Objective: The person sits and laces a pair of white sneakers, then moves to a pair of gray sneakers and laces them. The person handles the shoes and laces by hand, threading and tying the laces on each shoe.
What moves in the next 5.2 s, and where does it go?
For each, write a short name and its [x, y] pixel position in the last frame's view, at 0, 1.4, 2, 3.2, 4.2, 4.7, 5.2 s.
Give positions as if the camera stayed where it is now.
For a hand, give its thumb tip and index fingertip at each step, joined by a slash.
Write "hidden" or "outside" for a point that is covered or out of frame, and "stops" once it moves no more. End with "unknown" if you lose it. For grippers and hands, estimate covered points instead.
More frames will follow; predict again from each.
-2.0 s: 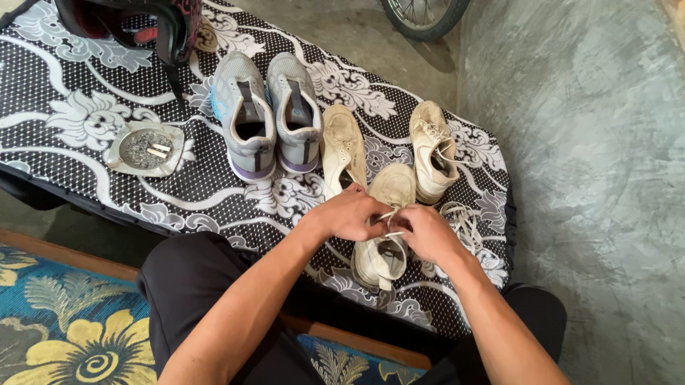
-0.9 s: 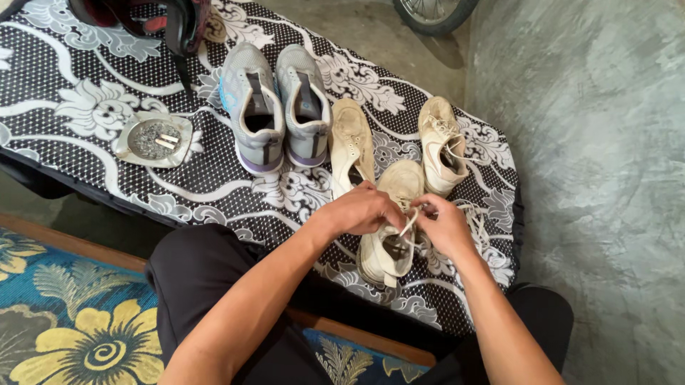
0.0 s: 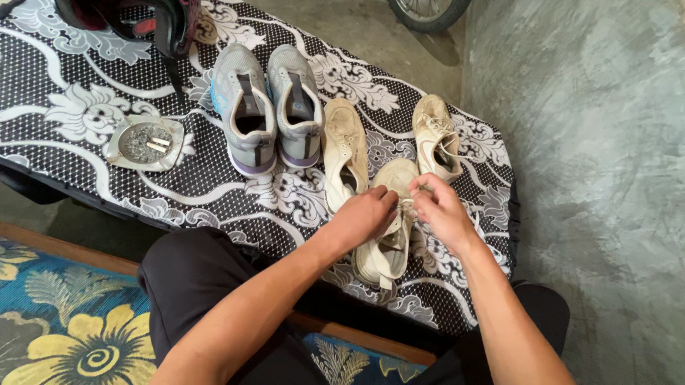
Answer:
white shoelace: [406, 206] [406, 232] [397, 229] [407, 216] [424, 206] [387, 210] [388, 234]
left hand: [396, 213]/[391, 201] [371, 198]/[397, 180] [397, 274]/[417, 227] [395, 219]/[396, 210] [384, 208]/[403, 191] [395, 181]/[391, 182] [376, 239]/[424, 202]
right hand: [413, 194]/[409, 192] [413, 260]/[417, 255] [412, 213]/[407, 197] [410, 202]/[406, 191] [433, 208]/[433, 203] [416, 218]/[419, 214] [422, 204]/[420, 197]

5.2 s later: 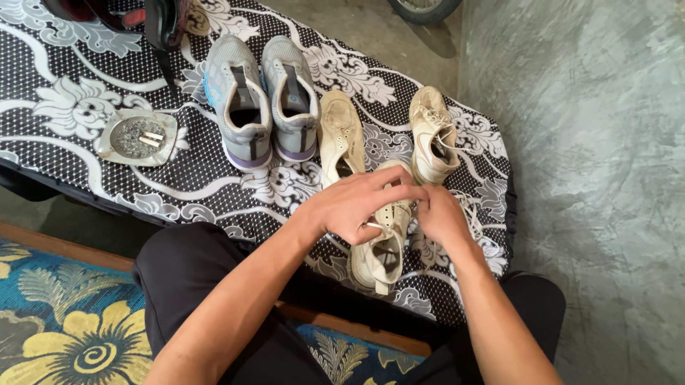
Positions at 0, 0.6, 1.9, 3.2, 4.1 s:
off-white sneaker: [382, 229] [382, 230] [381, 241] [379, 239] [385, 136]
white shoelace: [386, 228] [394, 206] [504, 155] [428, 210] [428, 210]
left hand: [374, 233]/[423, 194] [385, 205]/[387, 195] [386, 225]/[386, 202] [382, 199]/[383, 188] [363, 187]/[353, 159]
right hand: [421, 197]/[418, 190] [405, 197]/[401, 205] [674, 102]/[651, 131] [390, 272]/[403, 244] [445, 136]/[445, 128]

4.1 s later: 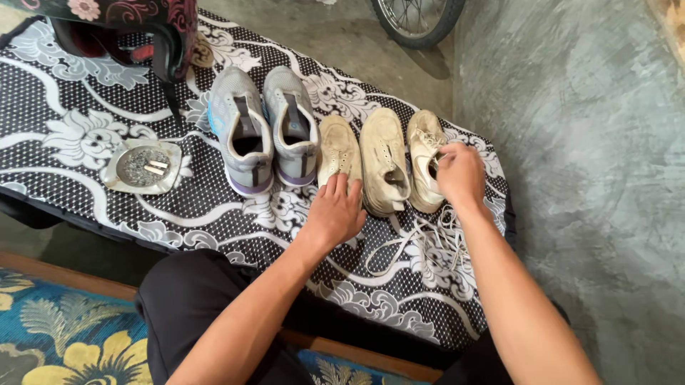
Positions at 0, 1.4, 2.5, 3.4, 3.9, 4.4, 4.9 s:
off-white sneaker: [384, 161] [384, 161] [384, 161] [384, 158] [384, 158] [391, 124] [392, 121]
off-white sneaker: [339, 160] [339, 160] [339, 160] [339, 160] [341, 161] [345, 123] [346, 119]
off-white sneaker with swoosh logo: [427, 160] [432, 161] [423, 194] [428, 174] [428, 174] [428, 174] [434, 170]
dirty white shoelace: [430, 140] [430, 140] [423, 173] [427, 160] [427, 160] [427, 160] [442, 154]
left hand: [364, 211]/[354, 185] [366, 217]/[356, 194] [371, 219]/[372, 197] [341, 214]/[347, 172] [332, 208]/[346, 172] [349, 209]/[339, 173] [351, 224]/[354, 207]
right hand: [444, 160]/[444, 152] [432, 187]/[444, 186] [424, 223]/[426, 221] [353, 228]/[358, 186] [345, 232]/[353, 198] [377, 164]/[391, 132] [428, 192]/[433, 186]

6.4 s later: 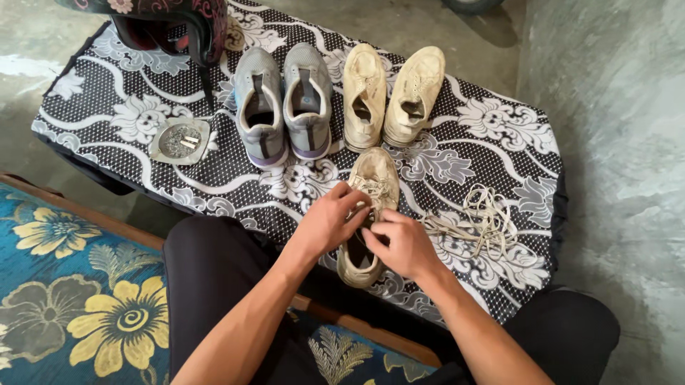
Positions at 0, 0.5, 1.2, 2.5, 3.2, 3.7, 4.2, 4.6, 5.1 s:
off-white sneaker with swoosh logo: [368, 217] [370, 231] [364, 238] [364, 248] [370, 249] stops
dirty white shoelace: [371, 195] [369, 210] [364, 216] [365, 238] [378, 236] [386, 235] [373, 236] [372, 236] [378, 229]
left hand: [367, 211]/[368, 201] [347, 241]/[364, 223] [349, 241]/[367, 222] [363, 260]/[351, 249] [367, 253]/[366, 236] [372, 252]/[364, 240] [369, 241]/[361, 234] [372, 253]/[364, 240] [374, 240]/[363, 230]
right hand: [366, 235]/[374, 238] [375, 229]/[387, 248] [377, 228]/[379, 225] [367, 250]/[365, 245] [401, 216]/[398, 208] [443, 197]/[430, 195] [386, 240]/[383, 236] [380, 241]/[379, 239] [391, 223]/[387, 229]

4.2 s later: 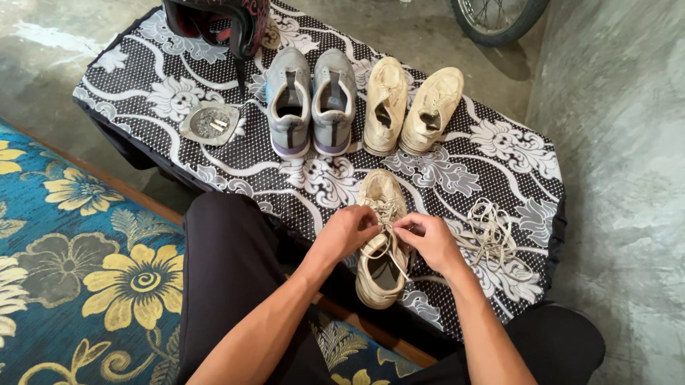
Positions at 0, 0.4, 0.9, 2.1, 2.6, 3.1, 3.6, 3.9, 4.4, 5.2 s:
dirty white shoelace: [385, 224] [384, 224] [390, 219] [397, 222] [398, 218] [389, 217] [389, 219] [390, 223] [386, 227] [394, 222]
left hand: [380, 230]/[373, 223] [382, 241]/[375, 229] [385, 229]/[376, 219] [379, 223]/[375, 216] [386, 224]/[380, 221] [348, 187]/[350, 176] [368, 210]/[368, 206] [383, 230]/[370, 225] [378, 240]/[370, 235] [388, 231]/[380, 225]
right hand: [396, 232]/[393, 228] [390, 232]/[388, 231] [403, 217]/[397, 222] [414, 222]/[410, 222] [427, 217]/[420, 214] [430, 225]/[422, 221] [405, 222]/[399, 223] [398, 228]/[394, 228] [388, 238]/[389, 237] [409, 217]/[406, 219]

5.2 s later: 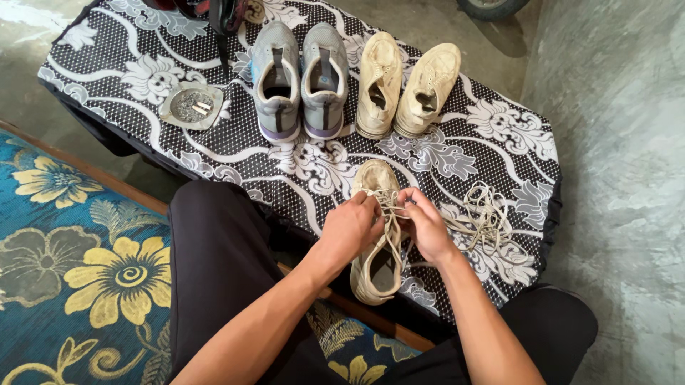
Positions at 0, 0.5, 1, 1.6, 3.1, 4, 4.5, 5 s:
off-white sneaker with swoosh logo: [376, 232] [377, 232] [375, 225] [367, 221] [372, 222] [372, 226] stops
dirty white shoelace: [387, 209] [393, 206] [386, 198] [373, 195] [373, 208] stops
left hand: [382, 219]/[372, 212] [376, 206]/[369, 194] [368, 203]/[372, 185] [333, 172]/[328, 163] [364, 210]/[357, 203] [363, 199]/[357, 194] [364, 204]/[363, 196] [370, 194]/[364, 191]
right hand: [402, 204]/[399, 205] [414, 199]/[414, 194] [412, 195]/[410, 201] [449, 179]/[448, 188] [390, 208]/[384, 199] [382, 209]/[379, 202] [382, 209]/[380, 209] [394, 206]/[389, 210]

